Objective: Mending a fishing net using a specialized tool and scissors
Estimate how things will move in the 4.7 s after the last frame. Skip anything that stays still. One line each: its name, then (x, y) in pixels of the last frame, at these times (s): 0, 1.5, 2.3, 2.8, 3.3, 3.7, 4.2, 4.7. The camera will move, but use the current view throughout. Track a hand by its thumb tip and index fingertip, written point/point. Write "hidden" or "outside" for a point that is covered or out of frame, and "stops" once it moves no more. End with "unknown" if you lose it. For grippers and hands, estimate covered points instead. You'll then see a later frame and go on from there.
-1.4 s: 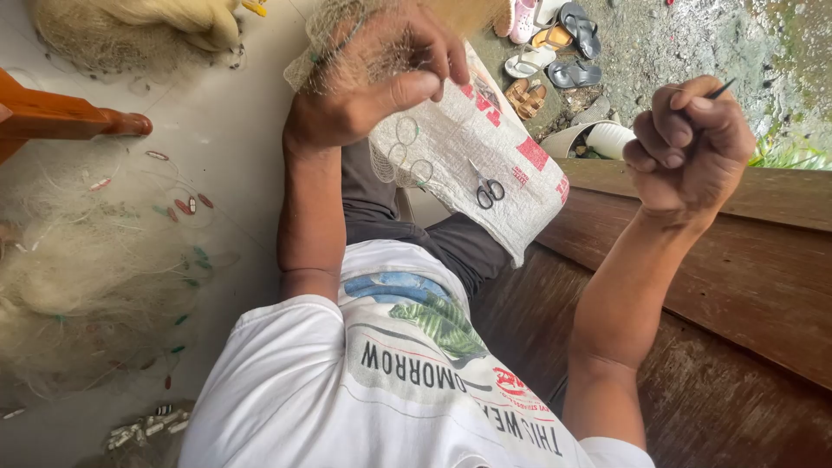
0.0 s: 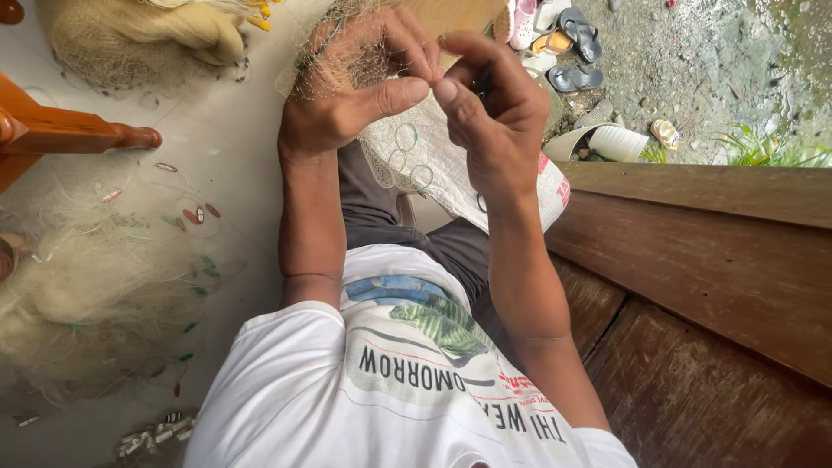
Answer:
black netting needle: (482, 83) (445, 208) hidden hidden (458, 93) (443, 54) stops
fine mesh fishing net: (358, 52) (372, 55) (366, 27) (363, 5) (334, 20) (329, 27) stops
left hand: (427, 80)/(426, 75) (442, 93)/(441, 85) (447, 100)/(448, 75) (453, 53)/(440, 65) (410, 30)/(408, 56) (402, 26)/(409, 46) (409, 29)/(407, 54) (419, 40)/(419, 60)
right hand: (443, 87)/(448, 44) (412, 209)/(401, 184) (337, 191)/(332, 155) (331, 190)/(326, 154) (467, 108)/(462, 71) (461, 65)/(448, 30) (461, 64)/(446, 30) (439, 68)/(458, 16)

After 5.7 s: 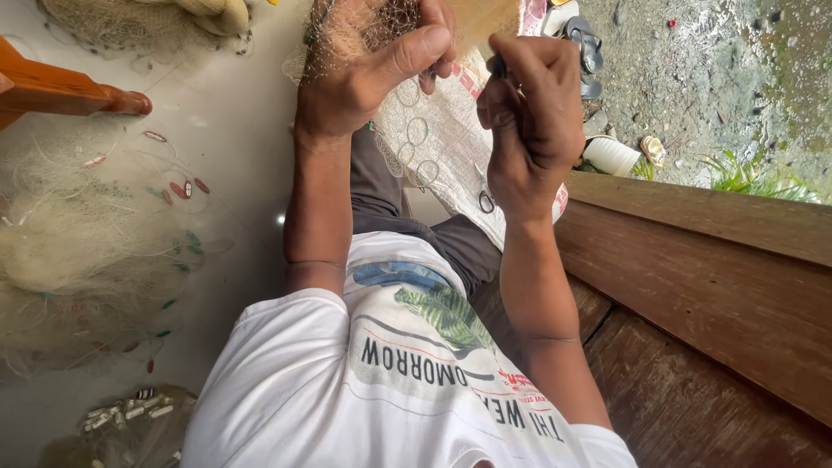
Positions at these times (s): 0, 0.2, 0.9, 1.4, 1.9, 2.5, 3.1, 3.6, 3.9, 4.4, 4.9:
black netting needle: (498, 66) (480, 63) (469, 64) (467, 69) (717, 159) (581, 79) (506, 113) (550, 55) (520, 59) (519, 75) (528, 114)
fine mesh fishing net: (368, 29) (364, 32) (364, 33) (373, 35) (366, 24) (386, 19) (374, 8) (380, 11) (374, 7) outside (368, 7)
left hand: (443, 29)/(435, 53) (445, 32)/(435, 64) (443, 38)/(430, 67) (458, 46)/(449, 49) (443, 34)/(433, 46) (434, 12)/(451, 27) (446, 33)/(444, 14) (453, 50)/(447, 14) (449, 50)/(439, 9) (447, 42)/(453, 38) (435, 44)/(443, 43)
right hand: (503, 80)/(499, 42) (483, 76)/(481, 54) (482, 65)/(476, 52) (467, 80)/(471, 21) (745, 165)/(737, 158) (527, 73)/(539, 45) (453, 117)/(459, 110) (489, 59)/outside (477, 61)/(483, 66) (488, 65)/(486, 68) (496, 67)/(487, 65)

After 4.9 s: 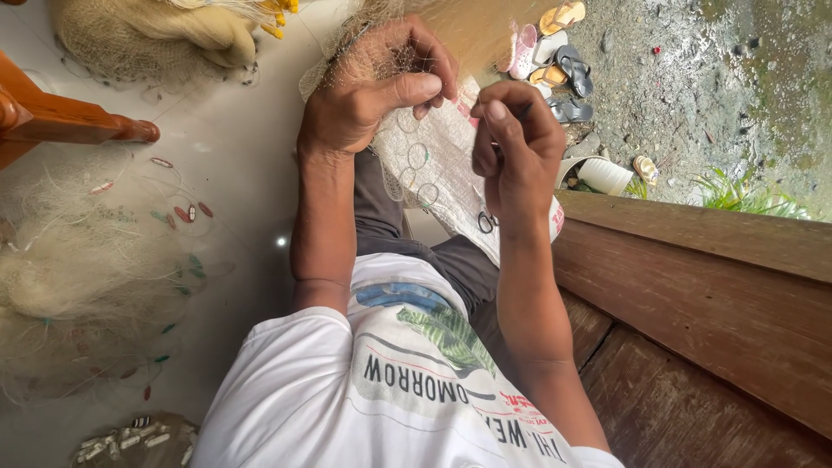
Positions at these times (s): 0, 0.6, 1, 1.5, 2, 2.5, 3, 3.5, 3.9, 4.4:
black netting needle: (524, 145) (535, 186) (526, 226) (568, 246) (514, 120) (488, 116) (524, 148) (645, 168) (644, 163) (671, 149)
fine mesh fishing net: (377, 55) (372, 59) (367, 60) (365, 63) (376, 64) (371, 67) (369, 67) (368, 76) stops
left hand: (438, 86)/(444, 84) (430, 75)/(436, 72) (428, 68)/(435, 69) (427, 74)/(433, 87) (440, 69)/(447, 72) (436, 72)/(441, 81) (431, 67)/(443, 83) (438, 80)/(438, 91) (445, 83)/(434, 85) (443, 96)/(435, 91)
right hand: (492, 104)/(484, 101) (482, 172)/(494, 159) (478, 202)/(478, 205) (525, 230)/(526, 223) (469, 111)/(482, 80) (467, 87)/(472, 95) (504, 123)/(504, 126) (611, 162)/(606, 162) (609, 151)/(601, 155) (630, 137)/(617, 146)

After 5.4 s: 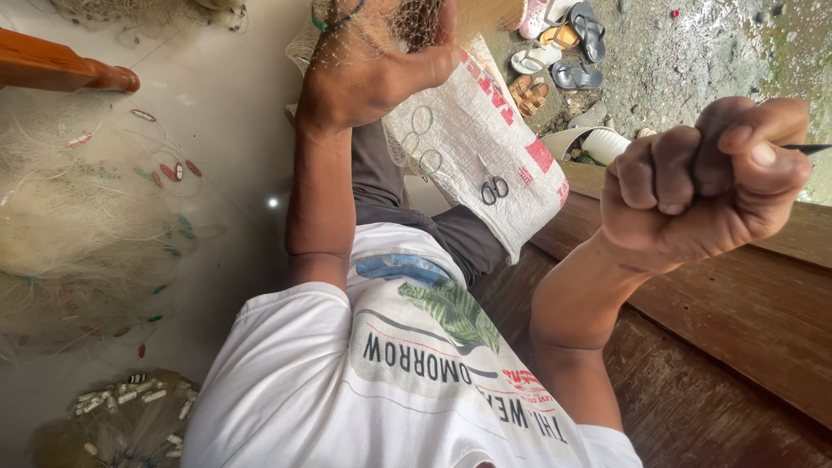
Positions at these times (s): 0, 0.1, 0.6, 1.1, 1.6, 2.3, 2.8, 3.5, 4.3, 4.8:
black netting needle: (796, 149) (799, 150) (731, 122) (782, 135) (690, 130) (590, 150) (590, 158) (648, 202) (490, 132) (449, 102)
fine mesh fishing net: (387, 29) (386, 28) (386, 18) (398, 13) outside outside outside outside outside outside
left hand: (458, 46)/(457, 36) (457, 50)/(458, 35) (482, 33)/(447, 47) (488, 36)/(464, 35) (472, 10)/(449, 13) outside outside outside outside outside
right hand: (732, 152)/(738, 166) (745, 128)/(741, 137) (753, 92)/(741, 97) (763, 117)/(748, 136) (639, 115)/(624, 119) (571, 148)/(571, 130) (571, 159)/(567, 146) (626, 206)/(634, 186) (485, 117)/(477, 106) (519, 108)/(521, 95)

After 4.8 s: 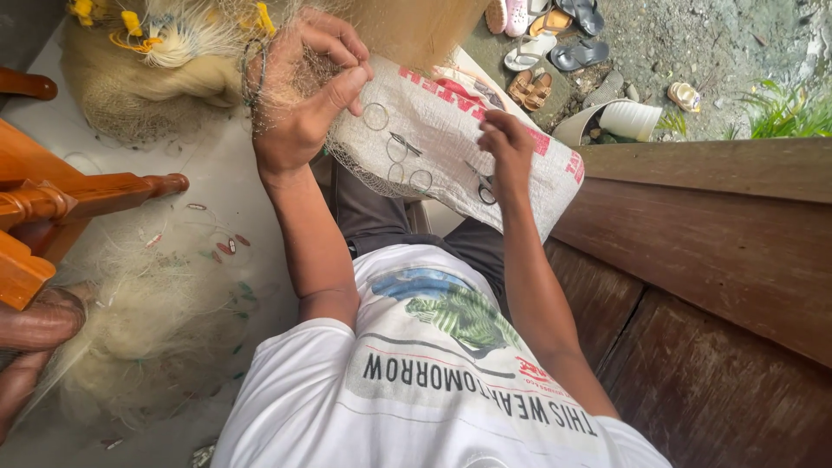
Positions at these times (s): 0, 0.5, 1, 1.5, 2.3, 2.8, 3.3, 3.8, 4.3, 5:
black-handled scissors: (484, 186) (484, 186) (484, 186) (487, 186) (486, 188) (420, 195) (357, 169) (337, 171) (310, 178) (427, 165)
fine mesh fishing net: (302, 78) (298, 84) (294, 84) (293, 90) (288, 100) (285, 100) (298, 110) (305, 115) (298, 118) (262, 115)
left hand: (364, 65)/(350, 67) (363, 76)/(351, 76) (357, 75)/(349, 74) (348, 73)/(342, 65) (336, 78)/(344, 79) (339, 81)/(339, 67) (349, 88)/(356, 86) (350, 90)/(352, 95) (346, 95)/(349, 104) (313, 89)/(329, 82)
right hand: (484, 128)/(483, 115) (632, 267)/(660, 245) (499, 190)/(501, 175) (485, 201)/(494, 189) (497, 200)/(498, 179) (429, 219)/(427, 172) (401, 186)/(369, 147) (401, 171)/(371, 144) (397, 169)/(369, 138) (468, 172)/(465, 141)

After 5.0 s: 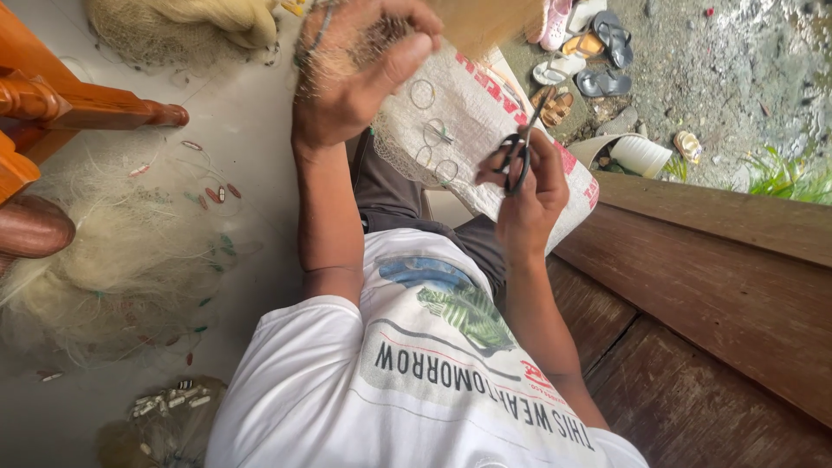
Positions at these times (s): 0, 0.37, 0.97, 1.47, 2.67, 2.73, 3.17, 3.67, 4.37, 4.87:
black netting needle: (441, 133) (441, 133) (448, 132) (605, 168) (732, 64) (736, 62) (672, 47) (625, 62) (597, 74) (627, 10)
black-handled scissors: (523, 143) (519, 188) (528, 194) stops
fine mesh fishing net: (358, 49) (376, 46) (366, 33) (372, 12) (471, 2) (461, 3) outside (403, 9) (396, 27) (391, 27)
left hand: (424, 34)/(435, 33) (436, 30)/(441, 23) (422, 17)/(429, 22) (408, 2)/(423, 22) (453, 22)/outside (476, 34)/outside outside (481, 36)/(477, 14) (468, 63)/(470, 41) (470, 44)/(466, 40)
right hand: (522, 165)/(521, 135) (508, 199)/(517, 193) (445, 142)/(449, 136) (560, 177)/(565, 174) (540, 52)/(525, 56) (540, 51)/(526, 58) (510, 54)/(505, 58) (498, 70)/(494, 69) (493, 73)/(489, 57) (506, 33)/(498, 39)

